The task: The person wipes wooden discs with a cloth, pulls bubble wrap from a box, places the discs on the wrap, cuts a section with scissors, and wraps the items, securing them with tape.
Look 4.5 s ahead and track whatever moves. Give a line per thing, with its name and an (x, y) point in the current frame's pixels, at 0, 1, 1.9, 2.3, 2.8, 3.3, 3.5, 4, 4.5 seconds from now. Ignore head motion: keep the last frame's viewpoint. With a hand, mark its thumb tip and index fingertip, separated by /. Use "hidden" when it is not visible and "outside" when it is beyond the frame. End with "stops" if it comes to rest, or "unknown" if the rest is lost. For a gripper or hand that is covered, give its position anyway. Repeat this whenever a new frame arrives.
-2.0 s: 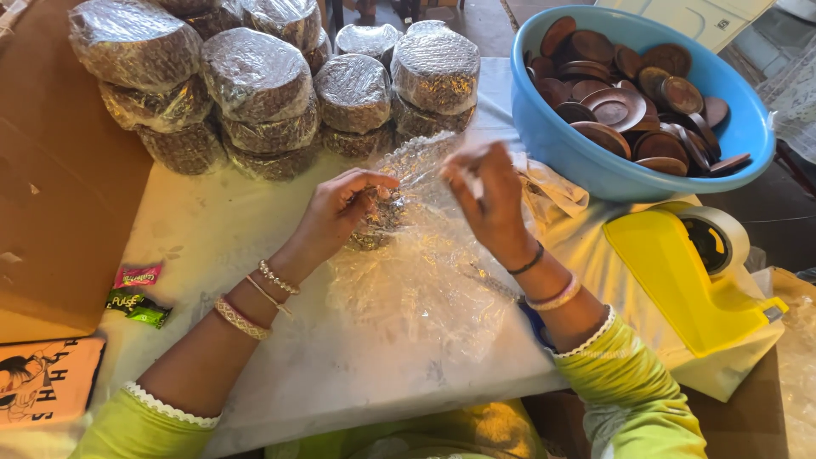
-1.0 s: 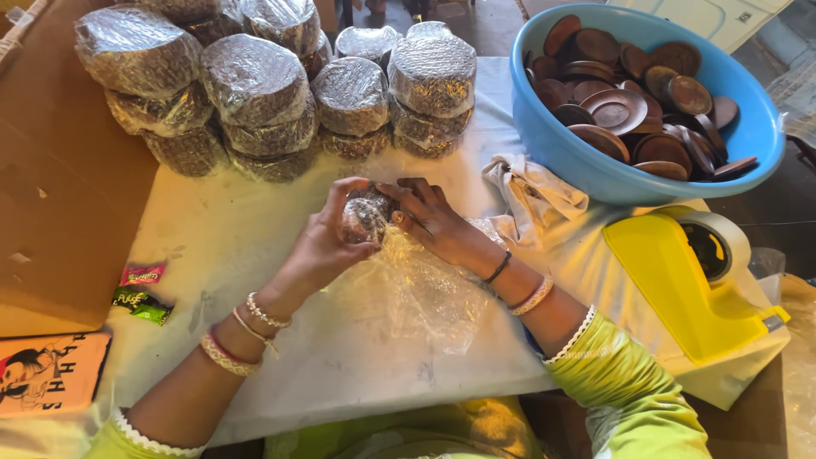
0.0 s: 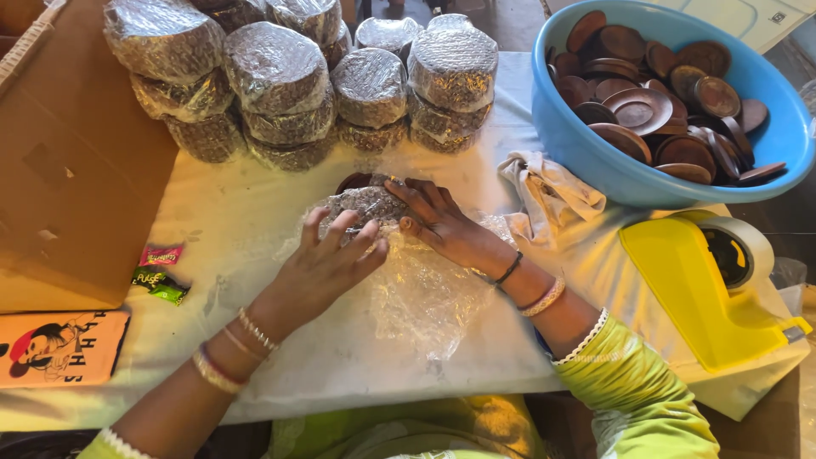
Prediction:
clear bubble wrap sheet: (414, 268) (397, 265) (409, 264) (430, 243) (438, 194) (428, 208) (417, 204) (422, 192) (423, 195)
left hand: (352, 261)/(381, 241) (356, 209)/(354, 191) (408, 190)/(403, 164) (406, 164)/(396, 150) (377, 155)/(370, 156) (399, 174)/(394, 166) (419, 194)/(420, 183) (454, 261)/(430, 191) (434, 250)/(436, 205)
right hand: (402, 224)/(390, 183) (485, 217)/(406, 178) (418, 208)/(433, 168) (435, 194)/(433, 190) (481, 147)/(474, 152) (461, 170)/(472, 145) (435, 194)/(431, 174) (469, 197)/(469, 166) outside

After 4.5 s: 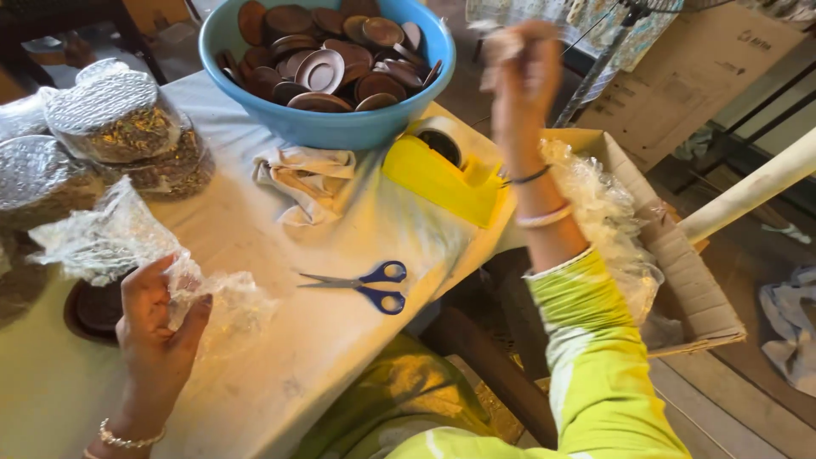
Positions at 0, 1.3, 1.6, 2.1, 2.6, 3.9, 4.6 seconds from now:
clear bubble wrap sheet: (147, 261) (208, 284) (215, 305) (233, 307) (228, 318) (259, 305) (274, 297)
left hand: (206, 299)/(170, 261) (233, 325)/(237, 269) (304, 358)/(277, 298) (223, 361)/(216, 326) (171, 398)/(168, 368) (297, 304)/(258, 253) (303, 276)/(265, 236)
right hand: (502, 47)/(514, 30) (562, 96)/(563, 88) (356, 189)/(354, 189) (270, 246)/(237, 235) (273, 324)/(229, 270) (352, 261)/(340, 252) (371, 314)/(355, 282)

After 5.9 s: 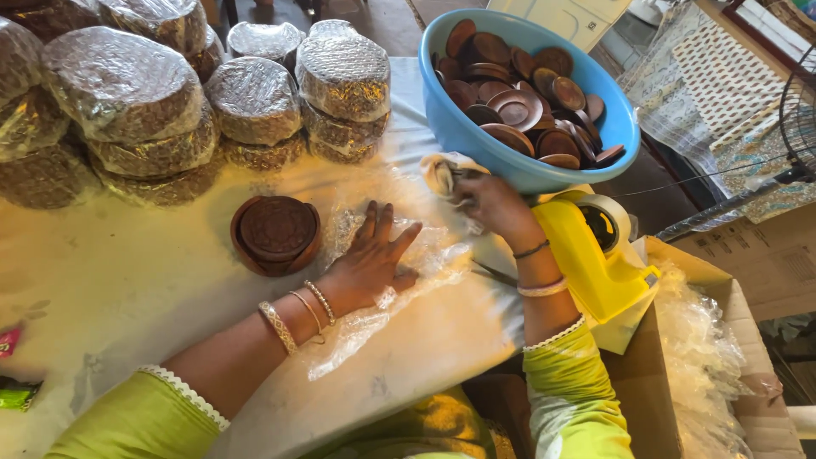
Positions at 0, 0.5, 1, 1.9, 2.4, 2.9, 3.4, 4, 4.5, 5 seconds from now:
clear bubble wrap sheet: (383, 268) (387, 266) (393, 254) (390, 264) (391, 264) (392, 266) (389, 274) stops
blue-handled scissors: (504, 277) (504, 277) (504, 277) (536, 302) (538, 313) (522, 309) (507, 358) (474, 392) (460, 372) (464, 362)
stained beige cloth: (453, 176) (464, 192) stops
left hand: (414, 279)/(417, 223) (413, 283)/(425, 261) (425, 309)/(455, 270) (440, 331)/(456, 280) (443, 328)/(452, 272) (444, 308)/(456, 271) (424, 350)/(450, 288) (437, 292)/(434, 246) stops
right hand: (454, 217)/(451, 200) (440, 235)/(457, 239) (450, 216)/(460, 205) (547, 308)/(531, 290) (561, 336)/(531, 293) (520, 332)/(518, 301) (516, 386)/(502, 352) (469, 423)/(475, 393) (457, 393)/(464, 373) (462, 383)/(465, 362)

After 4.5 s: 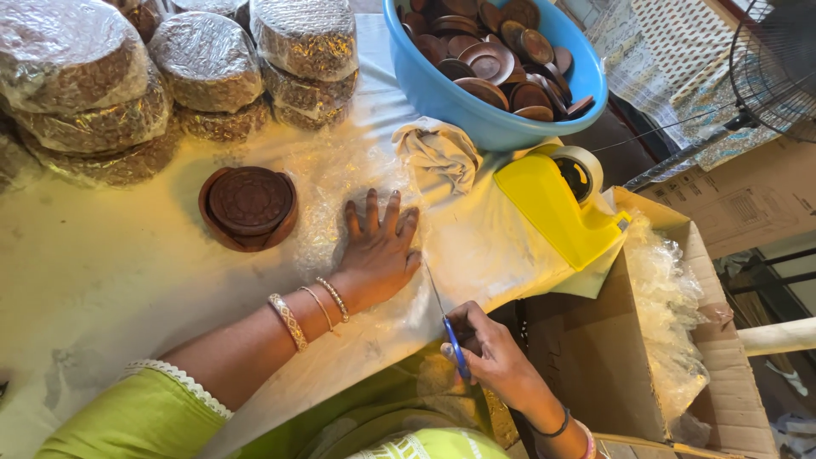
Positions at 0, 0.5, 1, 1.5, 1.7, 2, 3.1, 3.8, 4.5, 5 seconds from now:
blue-handled scissors: (446, 325) (451, 315) (450, 302) (458, 298) (463, 293) (463, 296) (447, 271) (448, 260) (448, 251) (446, 241)
left hand: (419, 255)/(412, 210) (419, 256)/(412, 210) (420, 257)/(412, 209) (419, 262)/(410, 217) (418, 260)/(412, 218) (419, 266)/(428, 208) (426, 271)/(410, 216) stops
right hand: (443, 348)/(449, 329) (447, 339)/(449, 319) (445, 320)/(449, 307) (456, 316)/(458, 304) (459, 314)/(466, 298) (460, 323)/(471, 306) (440, 291)/(457, 283) (445, 277)/(457, 267) (443, 268)/(458, 259) (442, 260)/(453, 249)

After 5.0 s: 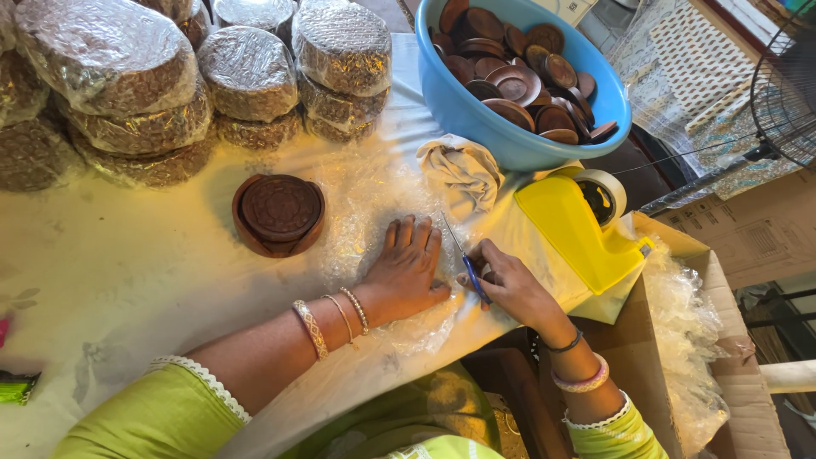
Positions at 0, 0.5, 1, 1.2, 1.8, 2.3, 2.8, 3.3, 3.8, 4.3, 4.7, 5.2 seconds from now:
blue-handled scissors: (467, 260) (463, 248) (458, 233) (457, 229) (455, 220) (460, 222) (460, 223) (459, 227) (467, 234) stops
small bubble wrap scrap: hidden hidden hidden hidden hidden hidden hidden hidden hidden (544, 180) (702, 257) hidden
left hand: (447, 291)/(432, 230) (447, 292)/(434, 235) (447, 293)/(436, 236) (446, 294)/(437, 236) (445, 296)/(438, 238) (442, 304)/(437, 249) (444, 305)/(438, 254) (444, 307)/(440, 260) (446, 302)/(438, 261) (444, 302)/(440, 260) (449, 305)/(450, 261) (456, 299)/(457, 251)
right hand: (460, 279)/(471, 268) (457, 264)/(465, 254) (454, 249)/(461, 237) (454, 243)/(459, 233) (450, 235)/(454, 223) (457, 241)/(460, 223) (454, 237)/(454, 224) (460, 241)/(463, 208) (457, 209)/(438, 177) (552, 178)/(555, 179) (710, 248)/(721, 252) (606, 258)/(606, 249)

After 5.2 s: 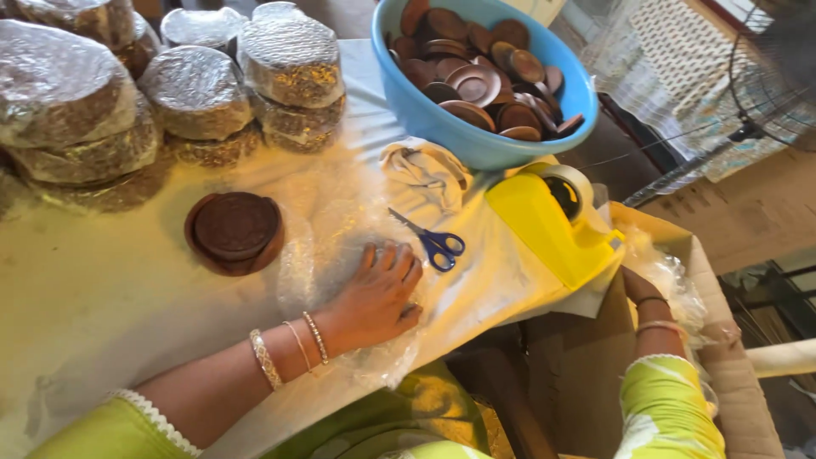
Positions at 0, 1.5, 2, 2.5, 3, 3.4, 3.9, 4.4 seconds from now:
clear bubble wrap sheet: (351, 268) (331, 288) (301, 265) (298, 258) (292, 273) (291, 269) (290, 250) (287, 246)
left hand: (416, 310)/(414, 261) (286, 236)/(270, 197) (266, 197)/(258, 175) (189, 211)/(162, 207) (271, 235)/(251, 194) (260, 288)/(270, 209) (253, 289)/(272, 208) (250, 287)/(276, 205)
right hand: (584, 248)/(584, 239) (337, 264)/(310, 225) (329, 250)/(306, 206) (328, 250)/(306, 204) (299, 262)/(269, 218) (300, 230)/(297, 218) (306, 229)/(293, 210) (347, 230)/(341, 222)

